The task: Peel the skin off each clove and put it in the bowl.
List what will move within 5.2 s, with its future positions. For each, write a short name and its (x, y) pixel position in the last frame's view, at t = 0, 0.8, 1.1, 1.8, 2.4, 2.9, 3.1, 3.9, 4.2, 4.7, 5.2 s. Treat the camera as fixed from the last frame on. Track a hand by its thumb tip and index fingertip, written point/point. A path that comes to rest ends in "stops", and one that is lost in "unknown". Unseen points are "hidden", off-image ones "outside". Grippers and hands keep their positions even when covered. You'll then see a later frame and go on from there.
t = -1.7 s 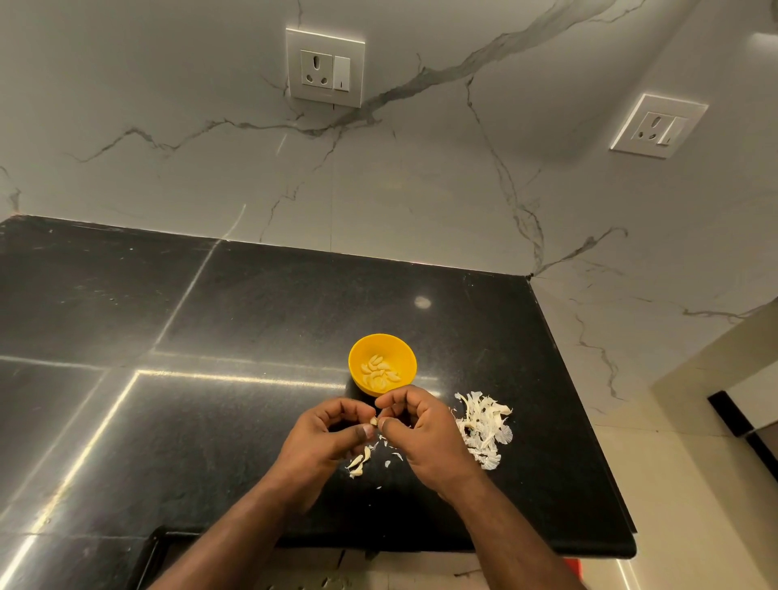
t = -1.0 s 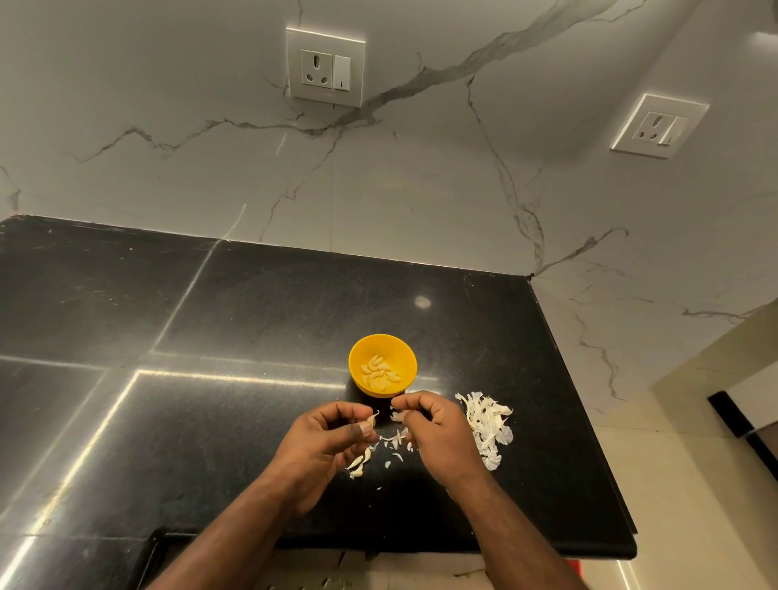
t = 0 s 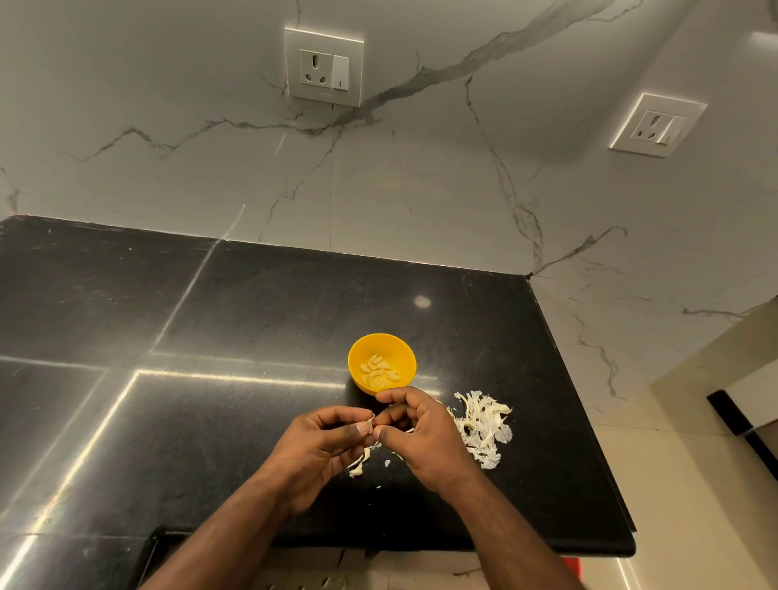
garlic clove: (371, 427) (374, 433) (373, 431) (371, 429) (367, 431) (371, 429) (391, 425) (384, 364) hidden hidden hidden
left hand: (366, 432)/(371, 421) (366, 436)/(377, 436) (365, 437)/(374, 429) (364, 433)/(366, 420) (366, 437)/(364, 409) (374, 436)/(367, 417) (363, 423)/(365, 425) (332, 433)/(338, 418) (332, 433)/(336, 417) (337, 445)/(342, 434) (367, 470)/(369, 437)
right hand: (376, 432)/(376, 399) (386, 425)/(381, 405) (405, 415)/(397, 413) (380, 432)/(372, 412) (398, 414)/(389, 404) (372, 426)/(365, 425) (379, 431)/(382, 418) (384, 362)/(384, 359) (404, 366)/(396, 370) (362, 471)/(374, 473) (375, 446)/(369, 437)

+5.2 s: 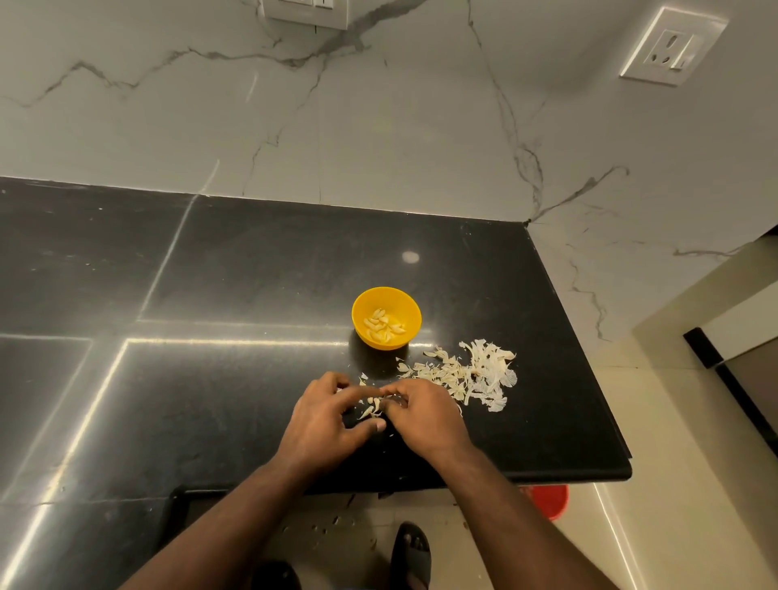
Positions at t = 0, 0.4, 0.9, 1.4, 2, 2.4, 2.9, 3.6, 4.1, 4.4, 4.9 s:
garlic clove: hidden hidden hidden hidden hidden hidden (365, 406) (384, 380) (392, 383) (394, 392) (393, 390)
left hand: (381, 420)/(379, 389) (380, 420)/(379, 392) (361, 414)/(372, 399) (370, 415)/(372, 403) (337, 389)/(347, 377) (333, 387)/(343, 375) (337, 388)/(345, 375) (386, 379)/(388, 374) (390, 387)/(391, 379) (387, 396)/(395, 389) (386, 400)/(398, 398)
right hand: (386, 398)/(380, 390) (407, 393)/(402, 387) (402, 403)/(389, 400) (403, 400)/(388, 393) (404, 397)/(382, 395) (415, 378)/(406, 374) (365, 401)/(367, 401) (379, 379)/(381, 378) (392, 387)/(392, 384) (398, 393)/(393, 400) (400, 393)/(400, 403)

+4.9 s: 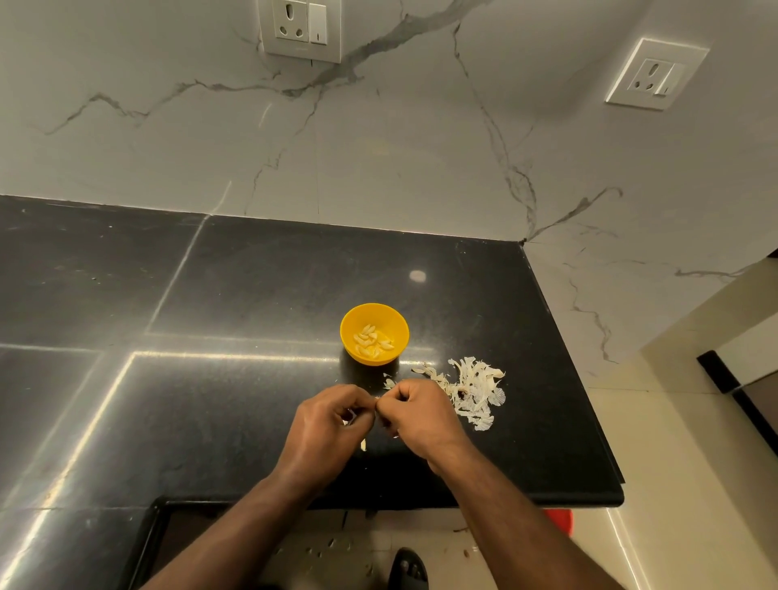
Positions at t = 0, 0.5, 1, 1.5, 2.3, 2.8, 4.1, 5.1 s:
garlic clove: (374, 405) (374, 406) (378, 394) (372, 391) (371, 387) (371, 383) (368, 381) (371, 390)
left hand: (367, 415)/(378, 413) (372, 413)/(379, 410) (372, 399)/(375, 393) (368, 394)/(371, 381) (371, 392)/(373, 391) (369, 392)/(372, 379) (366, 385)/(375, 384) (365, 399)/(368, 385)
right hand: (381, 408)/(381, 419) (381, 405)/(384, 419) (400, 396)/(393, 406) (403, 399)/(396, 382) (375, 387)/(368, 385) (372, 386)/(367, 382) (377, 379)/(371, 390) (376, 396)/(376, 396)

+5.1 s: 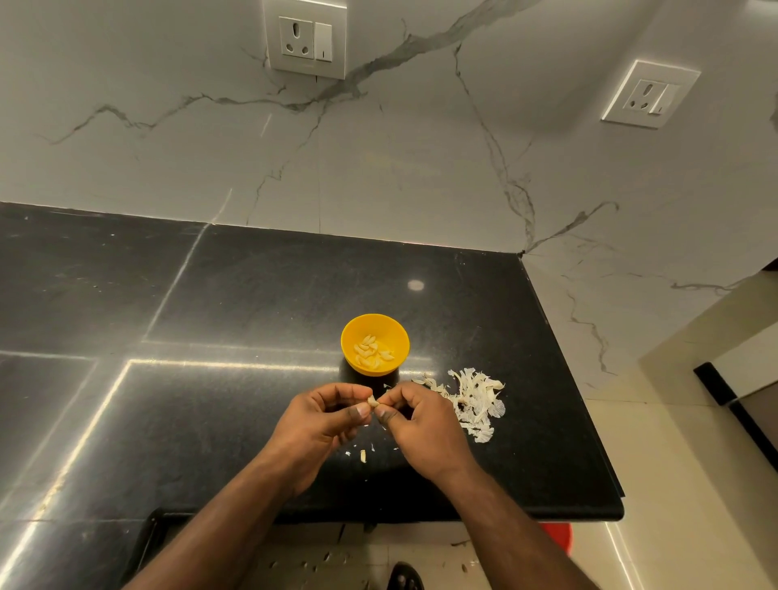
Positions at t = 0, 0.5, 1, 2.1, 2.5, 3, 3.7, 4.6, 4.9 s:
garlic clove: (372, 401) (367, 403) (364, 409) (389, 354) hidden hidden hidden hidden hidden
small garlic clove: (362, 456) (362, 456) (362, 456) (362, 456) (362, 456) (362, 456) (360, 407) (376, 398) (376, 396)
left hand: (366, 411)/(369, 396) (366, 411)/(365, 404) (361, 417)/(370, 401) (328, 421)/(332, 413) (329, 424)/(334, 418) (335, 436)/(339, 429) (356, 407)/(359, 405) (369, 396)/(373, 393) (373, 400)/(375, 392)
right hand: (377, 407)/(377, 408) (384, 404)/(383, 407) (437, 392)/(422, 404) (398, 353)/(380, 356) (380, 395)/(373, 414) (359, 436)/(354, 427) (361, 412)/(370, 396) (381, 403)/(385, 385) (381, 403)/(385, 383)

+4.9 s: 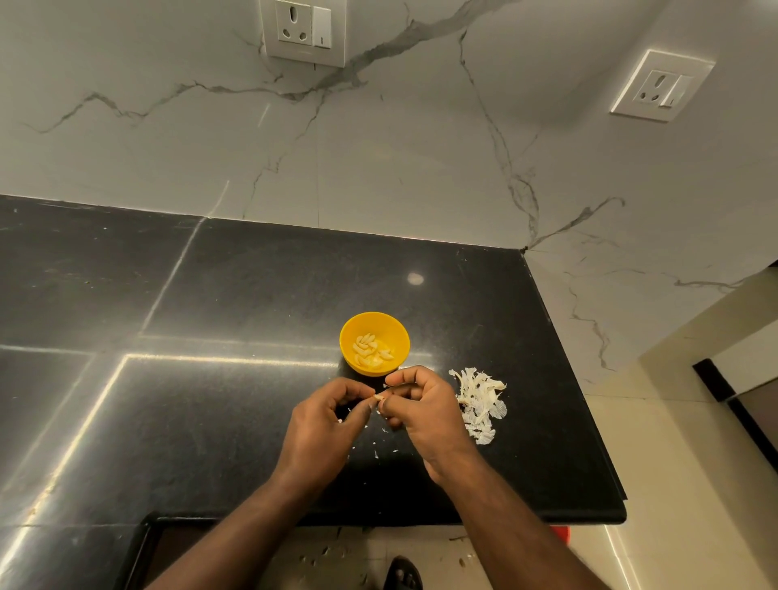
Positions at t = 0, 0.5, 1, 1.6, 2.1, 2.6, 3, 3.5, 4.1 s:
right hand: (381, 405)/(385, 385) (381, 402)/(387, 393) (381, 401)/(388, 396) (371, 401)/(380, 386) (377, 404)/(382, 393) (376, 405)/(372, 387) (370, 400)/(372, 391) (369, 401)/(370, 402) (371, 400)/(371, 400)

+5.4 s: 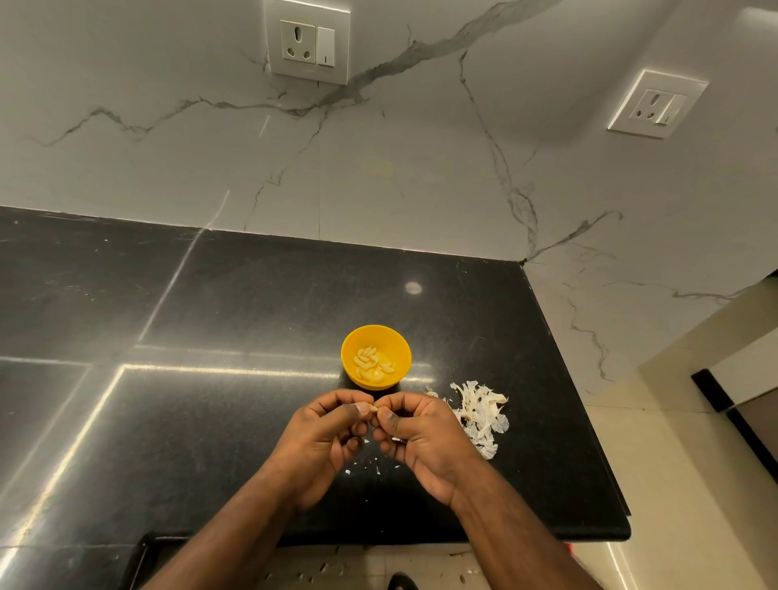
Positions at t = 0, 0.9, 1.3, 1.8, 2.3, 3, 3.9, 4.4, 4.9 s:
small garlic clove: (372, 409) (374, 404) (378, 411) (374, 413) (375, 414) (370, 415) (365, 408) (368, 359) hidden
left hand: (368, 412)/(374, 403) (370, 411)/(378, 404) (370, 412)/(377, 412) (369, 415)/(374, 414) (366, 416)/(376, 415) (362, 415)/(371, 417) (359, 409)/(365, 411) (367, 367)/(368, 359) (325, 403)/(329, 395)
right hand: (375, 414)/(370, 412) (379, 407)/(375, 409) (385, 411)/(381, 410) (383, 412)/(378, 412) (378, 419)/(374, 416) (382, 415)/(381, 403) (431, 414)/(427, 404) (418, 406)/(413, 405) (367, 432)/(349, 423)

